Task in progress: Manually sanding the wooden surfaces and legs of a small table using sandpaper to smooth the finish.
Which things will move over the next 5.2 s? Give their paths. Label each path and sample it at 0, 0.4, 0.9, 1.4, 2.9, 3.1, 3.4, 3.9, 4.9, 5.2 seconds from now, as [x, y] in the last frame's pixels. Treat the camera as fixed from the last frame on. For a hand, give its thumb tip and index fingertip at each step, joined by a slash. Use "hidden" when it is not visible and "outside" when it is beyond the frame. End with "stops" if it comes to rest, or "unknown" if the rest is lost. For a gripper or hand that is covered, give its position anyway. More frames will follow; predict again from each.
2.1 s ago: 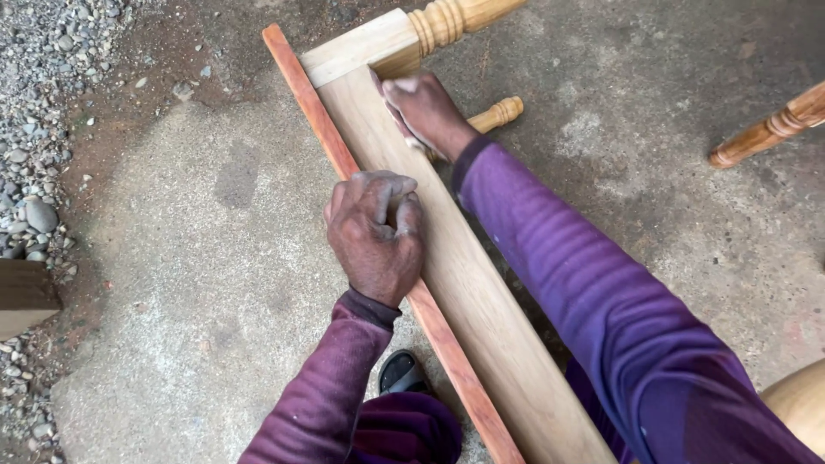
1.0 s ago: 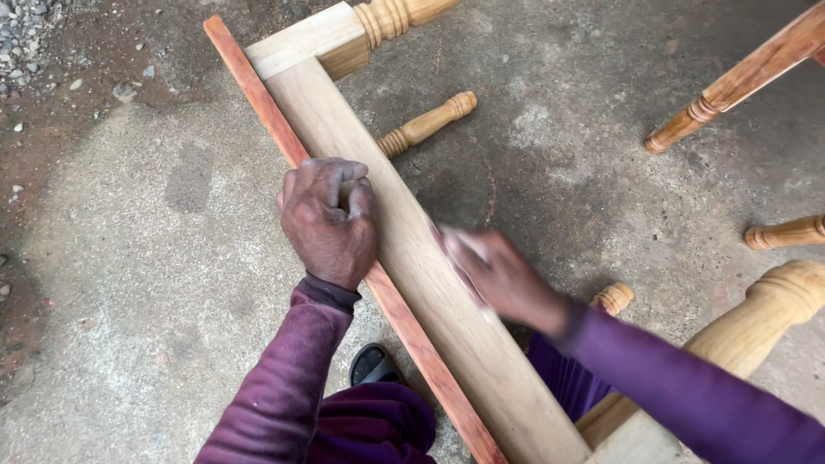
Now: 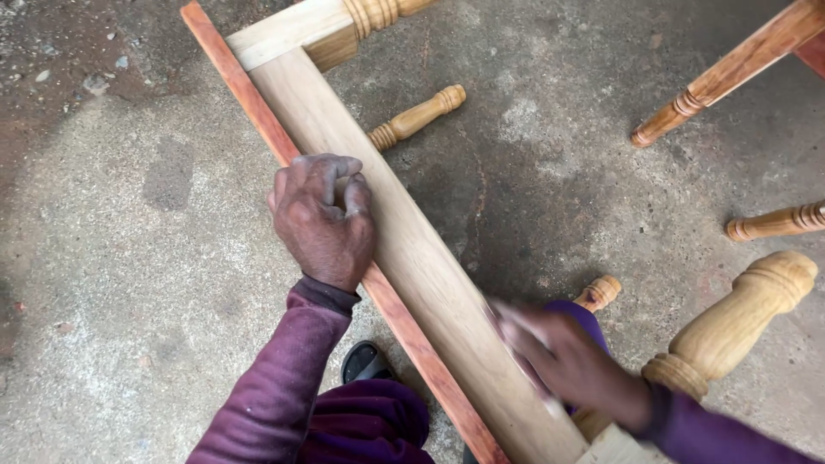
folded maroon sandpaper: [522, 358] [523, 351] [455, 263] [436, 231] [547, 389] [509, 340] [487, 299] [479, 301] [419, 198] [396, 159]
left hand: [352, 183]/[352, 170] [357, 187]/[357, 174] [352, 187]/[354, 174] [350, 190]/[352, 174] [345, 189]/[352, 176] [340, 185]/[349, 177] [329, 195]/[348, 182] [327, 195]/[344, 188] [340, 188]/[350, 181] [391, 194]/[365, 159]
right hand: [509, 325]/[486, 305] [512, 322]/[489, 304] [443, 234]/[424, 222] [415, 201]/[407, 198] [537, 372]/[518, 352] [514, 337]/[497, 313] [503, 319]/[483, 290] [496, 325]/[484, 283] [381, 183]/[391, 181] [444, 99]/[389, 90]

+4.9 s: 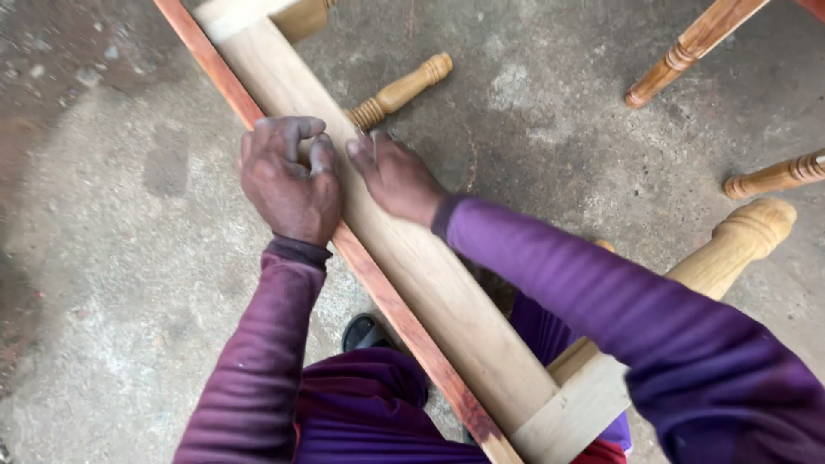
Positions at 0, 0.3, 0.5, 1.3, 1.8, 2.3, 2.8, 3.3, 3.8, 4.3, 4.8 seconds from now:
folded maroon sandpaper: [379, 147] [351, 108] [337, 141] [232, 150] [370, 177] [420, 203] [386, 173] [508, 297] [423, 191] [412, 214] [401, 221]
left hand: [307, 146]/[315, 138] [343, 139]/[318, 108] [366, 175]/[349, 142] [266, 175]/[255, 147] [371, 199]/[348, 162] [407, 212]/[397, 185] [360, 182]/[364, 172] [458, 306]/[472, 280] [405, 202]/[387, 192] [401, 224]/[392, 183] [403, 222]/[390, 175]
right hand: [353, 143]/[367, 144] [380, 34]/[344, 42] [395, 122]/[370, 96] [422, 297]/[434, 243] [420, 252]/[430, 242] [552, 195]/[558, 188] [541, 201]/[547, 191] [538, 207]/[542, 192] [522, 196]/[524, 185] [402, 215]/[423, 176] [398, 216]/[410, 197]

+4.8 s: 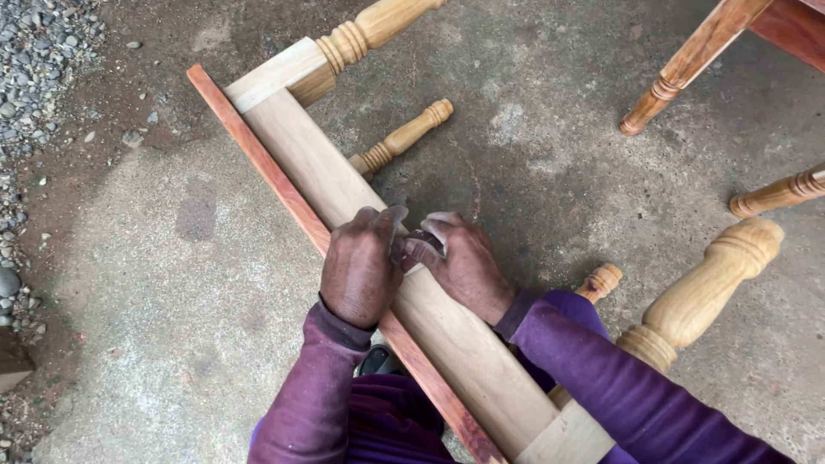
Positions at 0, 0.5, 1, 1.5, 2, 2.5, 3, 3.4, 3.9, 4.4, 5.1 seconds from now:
folded maroon sandpaper: [412, 251] [399, 232] [476, 351] [431, 286] [444, 301] [444, 302] [442, 297] [437, 298] [402, 257] [416, 275] [361, 212]
left hand: [413, 252]/[400, 210] [326, 189]/[307, 177] [321, 192]/[313, 179] [318, 194]/[315, 183] stops
right hand: [411, 246]/[421, 228] [401, 223]/[407, 247] [473, 334]/[470, 330] [428, 274]/[431, 293] [442, 285]/[446, 298] [440, 292]/[446, 301] [439, 287]/[445, 300] [432, 295]/[435, 292] [404, 248]/[408, 261] [413, 259]/[419, 261] [370, 205]/[372, 213]

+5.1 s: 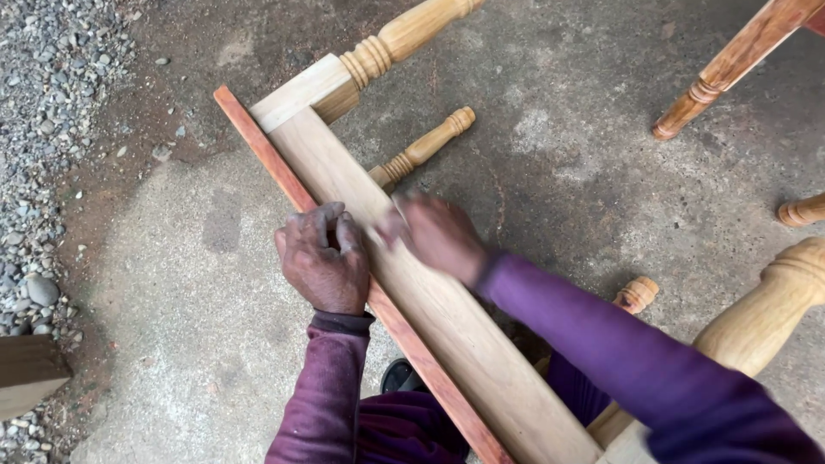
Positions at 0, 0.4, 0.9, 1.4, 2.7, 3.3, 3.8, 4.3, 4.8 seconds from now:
folded maroon sandpaper: [385, 229] [401, 245] [341, 163] [313, 132] [555, 439] [540, 415] [572, 459] [560, 441] [548, 426]
right hand: [394, 223]/[397, 230] [402, 235]/[401, 240] [349, 154]/[357, 158] [316, 125]/[332, 127] [550, 428]/[556, 399] [541, 419]/[544, 389] [570, 461]/[578, 393] [559, 438]/[558, 385] [540, 412]/[545, 383]

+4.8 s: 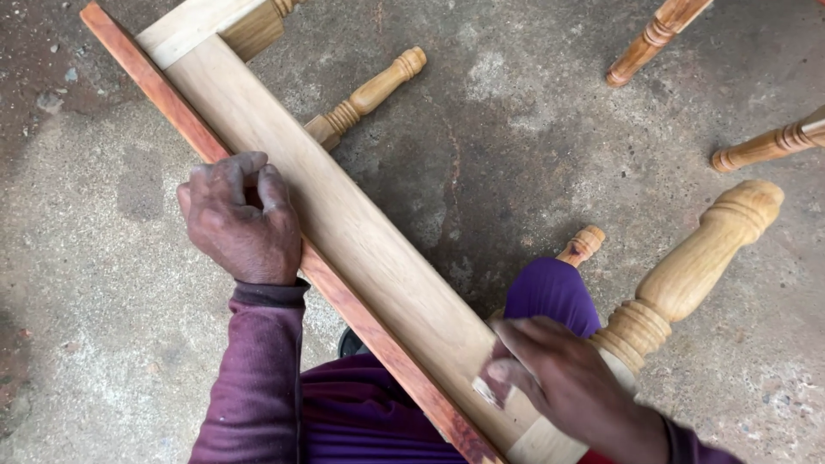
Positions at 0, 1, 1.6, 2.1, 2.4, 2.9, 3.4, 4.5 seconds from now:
folded maroon sandpaper: [494, 378] [427, 306] [400, 268] [377, 243] [422, 306] [383, 260] [276, 130] [234, 95]
right hand: [486, 365]/[491, 337] [425, 292]/[435, 301] [401, 263]/[406, 270] [375, 238]/[386, 231] [426, 292]/[423, 264] [383, 249]/[388, 262] [295, 119]/[299, 127] [252, 78]/[272, 96]

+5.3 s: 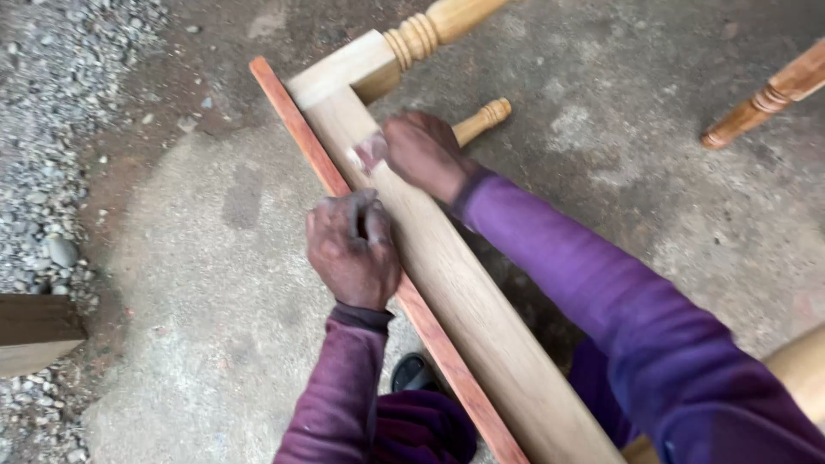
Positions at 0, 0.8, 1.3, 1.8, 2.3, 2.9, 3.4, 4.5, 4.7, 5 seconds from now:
folded maroon sandpaper: [369, 152] [526, 390] [519, 397] [506, 370] [565, 391] [551, 442] [493, 381] [489, 360] [527, 418] [436, 289]
left hand: [370, 209]/[370, 196] [364, 204]/[365, 195] [360, 205]/[361, 196] [360, 208]/[365, 202] [355, 220]/[363, 213] [353, 225]/[363, 211] [361, 216]/[369, 211] [367, 211]/[372, 205] [372, 210]/[374, 200] [370, 205]/[371, 201]
right hand: [373, 142]/[391, 144] [533, 391]/[535, 392] [524, 399]/[541, 381] [496, 386]/[519, 312] [556, 416]/[575, 308] outside/[554, 398] [513, 433]/[495, 367] [534, 420]/[497, 378] outside/[541, 438] [479, 345]/[445, 298]

